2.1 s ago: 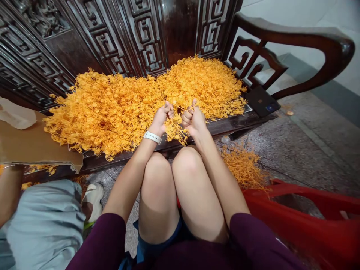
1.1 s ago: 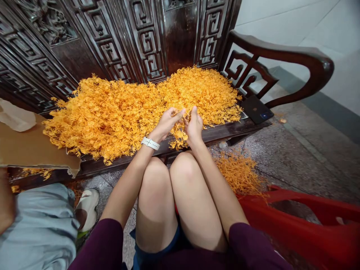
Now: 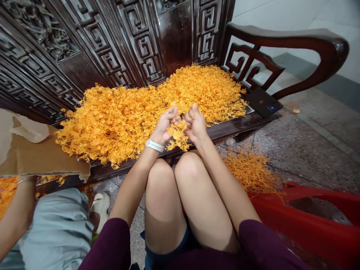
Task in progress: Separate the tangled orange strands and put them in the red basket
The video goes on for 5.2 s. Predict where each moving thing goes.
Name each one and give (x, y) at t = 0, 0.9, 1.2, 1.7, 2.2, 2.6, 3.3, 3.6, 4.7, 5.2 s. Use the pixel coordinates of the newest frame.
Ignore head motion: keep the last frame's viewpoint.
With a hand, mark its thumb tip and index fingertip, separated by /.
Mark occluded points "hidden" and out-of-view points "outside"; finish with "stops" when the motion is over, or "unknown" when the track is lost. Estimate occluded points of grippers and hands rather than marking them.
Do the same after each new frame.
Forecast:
orange branching sprig: (179, 133) (177, 127) (174, 125) (171, 123) (175, 124) (177, 128) (177, 135) (169, 129) (178, 135) (183, 129)
left hand: (176, 107)/(172, 114) (184, 112)/(175, 107) (177, 106)/(171, 103) (160, 98)/(165, 105) (178, 105)/(174, 107) (177, 108)/(172, 111) (175, 118)/(171, 112) (157, 100)/(161, 107) (182, 108)/(179, 112) (172, 106)/(175, 108)
right hand: (194, 100)/(195, 119) (189, 89)/(182, 104) (178, 100)/(178, 108) (170, 111)/(172, 106) (177, 105)/(179, 105) (177, 102)/(178, 108) (182, 102)/(186, 106) (216, 135)/(210, 134) (180, 111)/(184, 119) (265, 85)/(225, 89)

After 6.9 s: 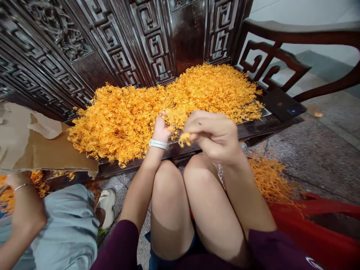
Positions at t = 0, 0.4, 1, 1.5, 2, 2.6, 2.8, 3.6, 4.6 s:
orange branching sprig: hidden (174, 123) (180, 123) (188, 123) (179, 123) (178, 125) (175, 124) (179, 134) (180, 138)
small orange tuft: (186, 139) (228, 26) hidden hidden hidden hidden hidden hidden hidden
small orange tuft: hidden hidden hidden hidden hidden (218, 118) (247, 170) hidden hidden
right hand: (184, 130)/(182, 142) (211, 100)/(191, 105) (189, 110)/(189, 113) (185, 118)/(188, 106) (184, 119)/(188, 123) (213, 118)/(210, 122) (233, 182)/(215, 166) (179, 130)/(181, 135) (185, 142)/(190, 148)

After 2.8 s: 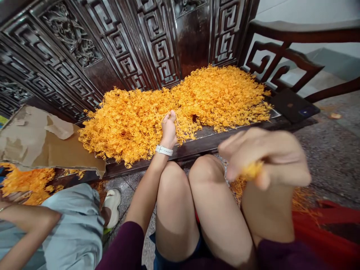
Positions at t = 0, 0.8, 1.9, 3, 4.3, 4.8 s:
orange branching sprig: (180, 126) (183, 136) (185, 140) (189, 131) (212, 69) (199, 75)
left hand: (174, 110)/(176, 116) (181, 107)/(179, 120) (183, 114)/(183, 115) (185, 116)/(184, 121) (219, 40)/(221, 51) (187, 48)/(198, 48)
right hand: (238, 182)/(220, 166) (184, 132)/(186, 137) (189, 144)/(194, 149) (218, 195)/(207, 181) (214, 92)/(210, 101) (201, 98)/(209, 107)

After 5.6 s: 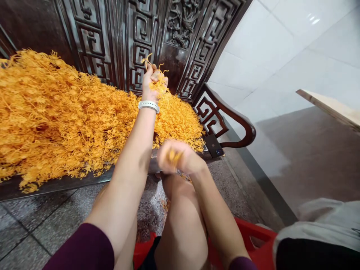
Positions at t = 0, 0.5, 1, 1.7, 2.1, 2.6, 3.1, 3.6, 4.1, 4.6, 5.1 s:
orange branching sprig: (159, 83) (170, 83) (187, 109) (181, 100) (166, 89) (150, 90) (169, 95) (190, 114) (188, 118) (187, 98) (177, 91)
small orange tuft: hidden hidden hidden hidden (148, 192) (172, 174) hidden hidden hidden hidden hidden
left hand: (149, 58)/(161, 59) (174, 56)/(184, 57) (198, 68)/(203, 79) (180, 65)/(188, 68) (170, 67)/(173, 66) (164, 64)/(169, 73) (190, 73)/(186, 80) (190, 114)/(189, 110) (189, 115)/(190, 112) (186, 101)/(185, 101) (177, 95)/(177, 95)
right hand: (168, 161)/(159, 166) (187, 119)/(183, 120) (180, 120)/(175, 136) (176, 127)/(178, 150) (145, 184)/(145, 193) (172, 180)/(166, 180) (182, 126)/(179, 129) (190, 121)/(186, 125) (188, 123)/(188, 128) (193, 123)/(190, 132) (180, 121)/(183, 137)

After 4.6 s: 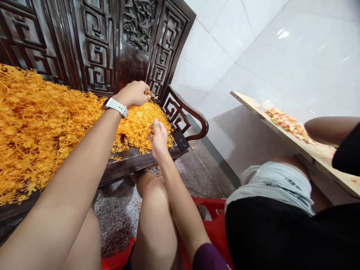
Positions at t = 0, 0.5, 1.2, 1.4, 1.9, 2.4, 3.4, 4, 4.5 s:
orange branching sprig: (150, 96) (139, 89) (147, 81) (147, 78) (146, 76) (111, 84) (131, 83) (111, 80) (126, 86)
left hand: (148, 99)/(148, 98) (140, 93)/(140, 93) (149, 85)/(148, 85) (149, 82)/(150, 83) (147, 81)/(149, 82) (113, 88)/(114, 89) (135, 84)/(133, 87) (123, 73)/(123, 78) (141, 85)/(139, 85)
right hand: (155, 118)/(154, 127) (141, 117)/(147, 131) (153, 118)/(154, 134) (157, 118)/(155, 133) (153, 120)/(153, 135) (142, 136)/(147, 152) (133, 122)/(133, 134) (113, 226)/(118, 224) (148, 112)/(141, 123)

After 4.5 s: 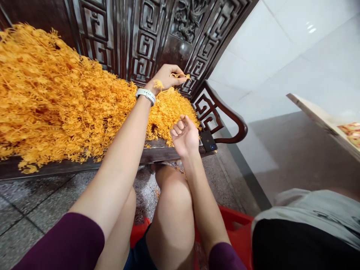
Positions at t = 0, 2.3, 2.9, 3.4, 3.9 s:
orange branching sprig: (170, 80) (170, 58) (204, 106) (199, 119) (160, 100)
left hand: (186, 80)/(183, 80) (173, 32)/(172, 49) (212, 86)/(210, 95) unknown
right hand: (191, 109)/(181, 118) (175, 106)/(172, 105) (206, 119)/(202, 121) (195, 140)/(191, 139) (178, 176)/(170, 172)

